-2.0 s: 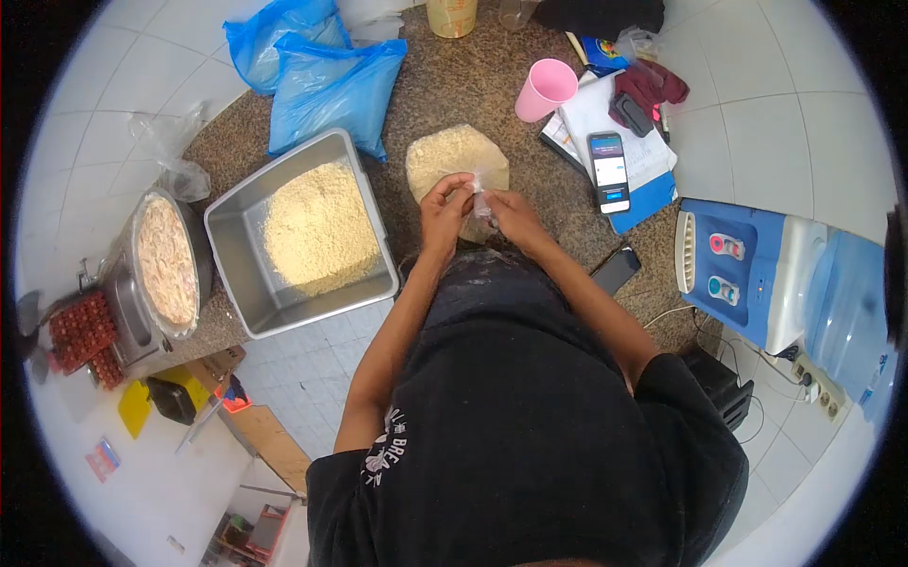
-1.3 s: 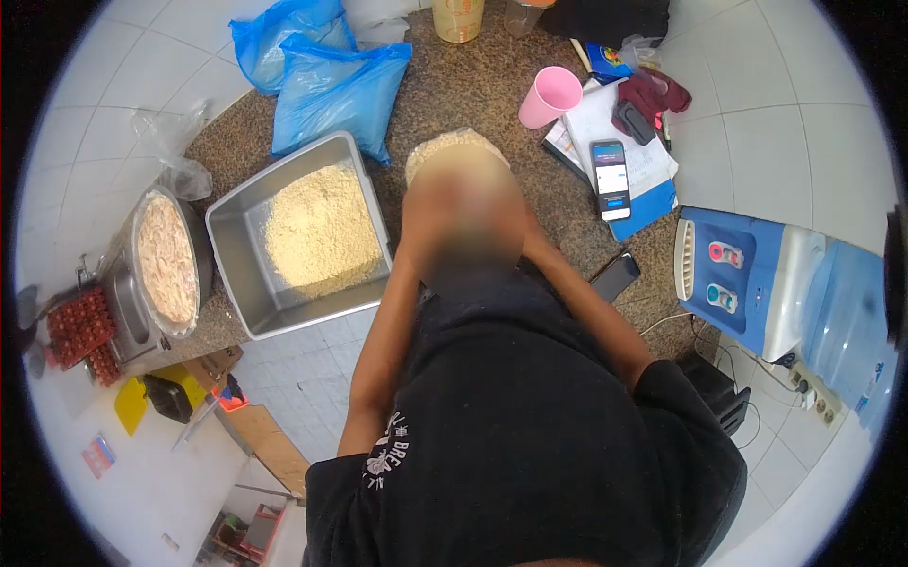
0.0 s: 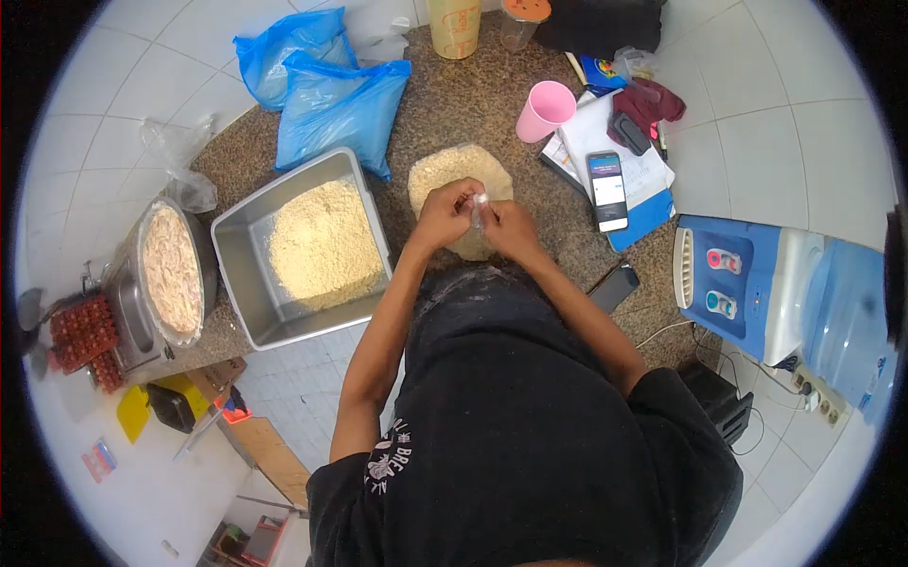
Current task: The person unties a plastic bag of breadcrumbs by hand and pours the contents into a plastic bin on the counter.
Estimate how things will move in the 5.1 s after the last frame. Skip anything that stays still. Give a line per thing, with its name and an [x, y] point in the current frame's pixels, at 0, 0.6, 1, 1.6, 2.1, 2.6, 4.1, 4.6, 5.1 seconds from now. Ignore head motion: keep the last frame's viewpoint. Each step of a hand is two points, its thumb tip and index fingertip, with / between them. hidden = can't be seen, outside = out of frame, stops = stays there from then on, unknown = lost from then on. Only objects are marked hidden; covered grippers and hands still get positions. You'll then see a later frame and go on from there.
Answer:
left hand: [471, 204]/[480, 194] [477, 205]/[478, 194] [479, 209]/[479, 198] [477, 218]/[473, 207] [476, 216]/[472, 209] [476, 213]/[470, 206] [453, 195]/[454, 198] [456, 199]/[459, 201] [460, 210]/[461, 199]
right hand: [480, 208]/[484, 216] [495, 204]/[493, 181] [486, 213]/[477, 187] [483, 222]/[481, 205] [487, 218]/[485, 203] [488, 216]/[483, 201] [479, 207]/[479, 192] [472, 218]/[465, 190] [476, 214]/[472, 193]

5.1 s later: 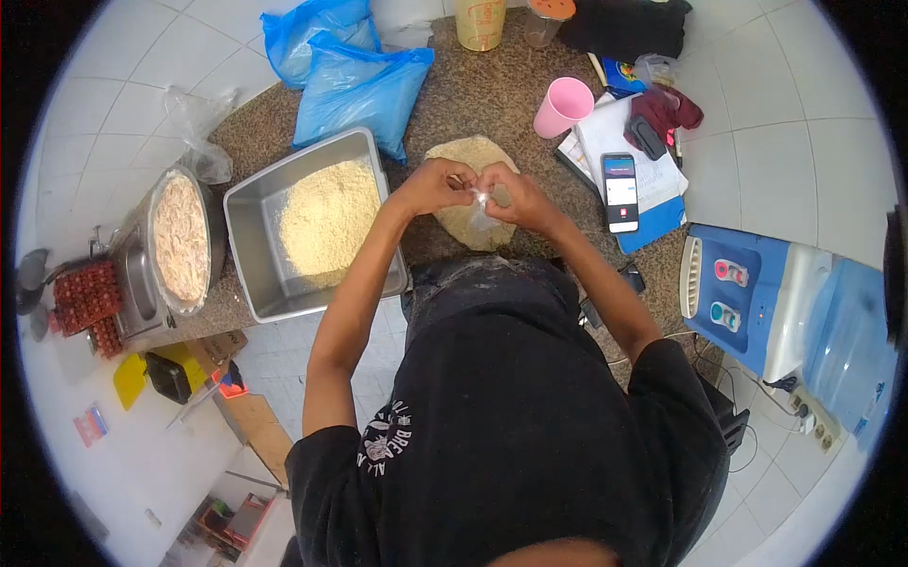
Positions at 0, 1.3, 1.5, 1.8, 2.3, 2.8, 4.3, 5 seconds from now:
left hand: [472, 197]/[474, 187] [495, 207]/[483, 201] [495, 210]/[483, 202] [485, 203]/[477, 194] [479, 190]/[480, 193] [473, 206]/[474, 194] [466, 172]/[462, 188] [465, 163]/[461, 181]
right hand: [488, 202]/[485, 181] [489, 198]/[503, 175] [488, 197]/[502, 176] [502, 190]/[508, 169] [488, 208]/[483, 186] [490, 205]/[477, 180] [484, 197]/[490, 175] [482, 185]/[495, 171]

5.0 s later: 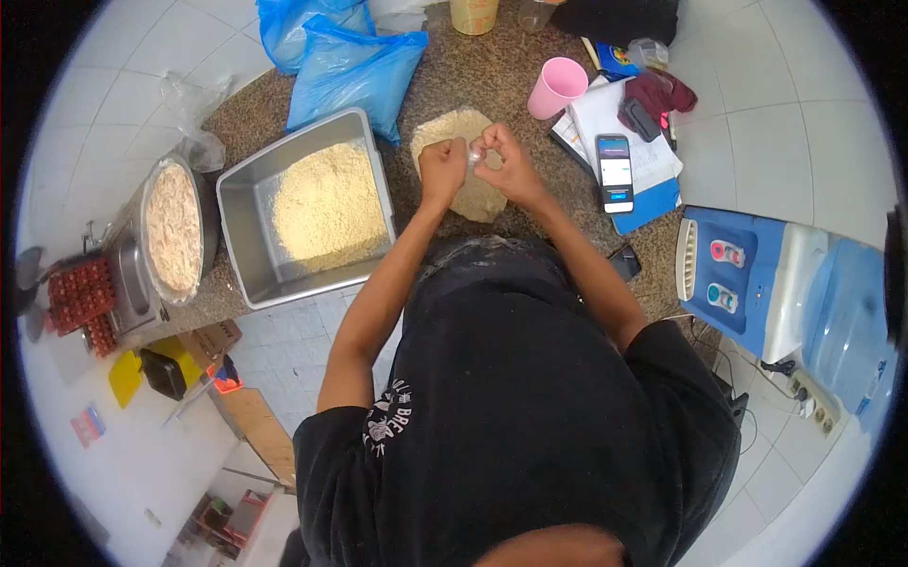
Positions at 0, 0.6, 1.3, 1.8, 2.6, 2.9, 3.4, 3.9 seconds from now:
clear plastic breadcrumb bag: [463, 164] [468, 165] [467, 162] [468, 170] [455, 167] [451, 174] [459, 201] [352, 201]
left hand: [460, 142]/[455, 160] [463, 149]/[462, 146] [463, 125]/[455, 125] [445, 156]/[437, 148] [384, 144]/[382, 141] [352, 137]/[355, 145] [444, 149]/[424, 106] [333, 18]/[188, 112]
right hand: [477, 162]/[490, 148] [481, 165]/[488, 150] [470, 162]/[478, 137] [486, 152]/[484, 142] [511, 136]/[509, 125] [545, 138]/[548, 121] [475, 65]/[476, 42] outside

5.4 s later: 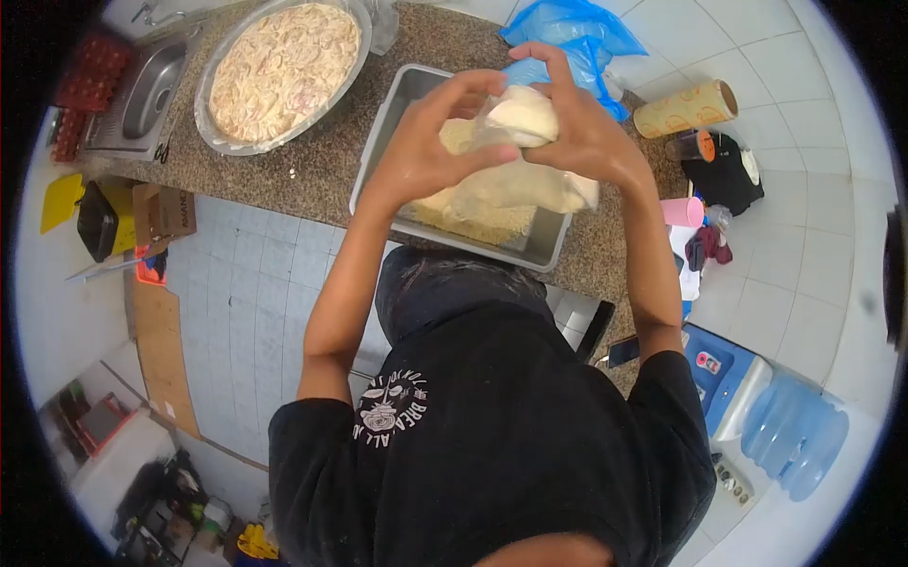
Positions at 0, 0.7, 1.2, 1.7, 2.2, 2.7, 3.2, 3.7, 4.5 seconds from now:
clear plastic breadcrumb bag: [516, 164] [467, 158] [447, 151] [454, 140] [485, 112] [525, 96] [523, 106] [557, 135] [577, 145]
left hand: [505, 140]/[499, 88] [463, 105]/[455, 93] [412, 105]/[408, 96] [376, 99]/[373, 87] [393, 64]/[392, 54] [432, 29]/[431, 16] [485, 38]/[484, 22] [436, 67]/[434, 41] [468, 145]/[463, 117]
right hand: [530, 145]/[519, 67] [515, 173]/[522, 154] [510, 154]/[512, 146] [559, 132]/[557, 122] [632, 118]/[632, 108] [689, 126]/[691, 114] [651, 139]/[668, 105] [607, 125]/[608, 115] [667, 136]/[666, 125]

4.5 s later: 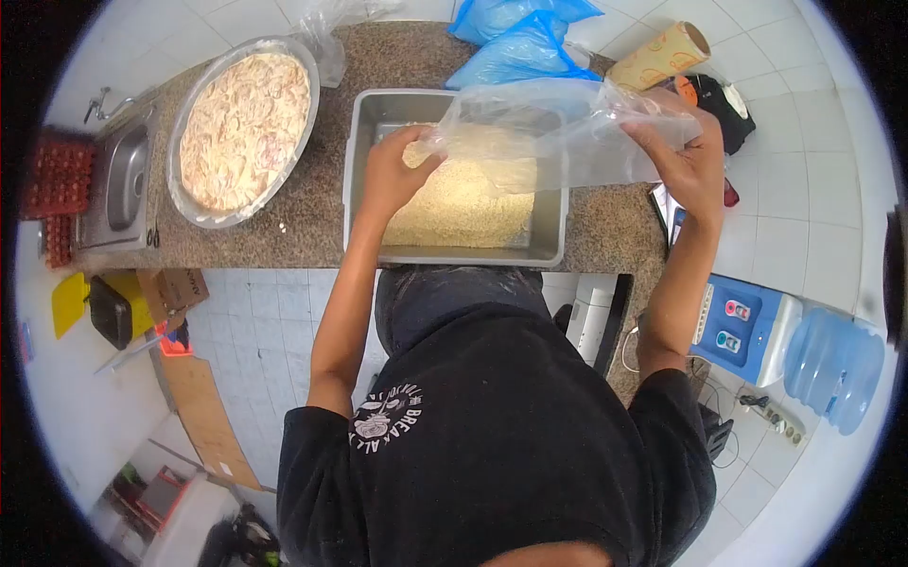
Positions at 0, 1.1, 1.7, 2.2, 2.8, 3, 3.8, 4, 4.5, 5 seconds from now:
clear plastic breadcrumb bag: [553, 135] [487, 117] [434, 103] [398, 125] [433, 162] [470, 140] [404, 58] stops
gray rectangular plastic bin: [457, 179] [457, 179] [457, 179] [457, 179] [457, 179] [457, 179] [453, 182] [455, 183] [452, 199] [441, 202]
left hand: [443, 161]/[431, 133] [412, 141]/[399, 109] [406, 160]/[372, 120] [460, 188]/[430, 151] [440, 186]/[429, 177] [471, 214]/[470, 202] [356, 264]/[344, 257] [349, 205]/[340, 206] [353, 218]/[354, 226] [340, 220]/[343, 225]
right hand: [645, 109]/[641, 96] [611, 110]/[620, 22] [541, 129]/[540, 116] [431, 162]/[423, 149] [458, 210]/[453, 189] [498, 142]/[511, 115] [561, 196]/[576, 177] [554, 214]/[562, 192] [554, 228]/[558, 211] [554, 230]/[558, 217]

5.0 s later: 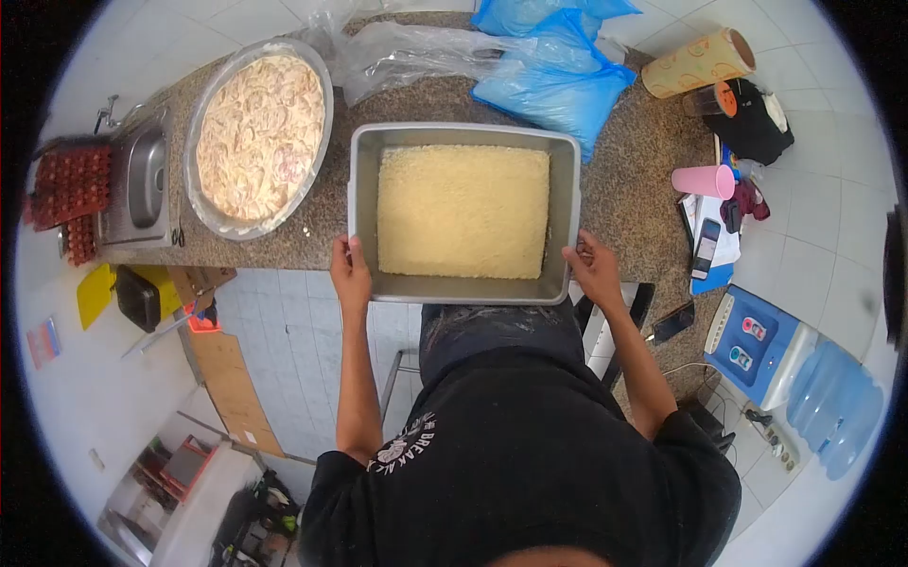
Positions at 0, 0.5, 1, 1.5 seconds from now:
clear plastic breadcrumb bag: [430, 57] [430, 57] [426, 34] [451, 62]
crumpled empty clear plastic bag: [329, 35] [329, 35] [347, 32] outside
left hand: [361, 236]/[365, 239] [373, 235]/[374, 235] [374, 238]/[373, 235] [424, 183]/[306, 155]
right hand: [576, 246]/[582, 231] [416, 100]/[396, 56] [369, 27]/[336, 26] [420, 46]/[404, 53]

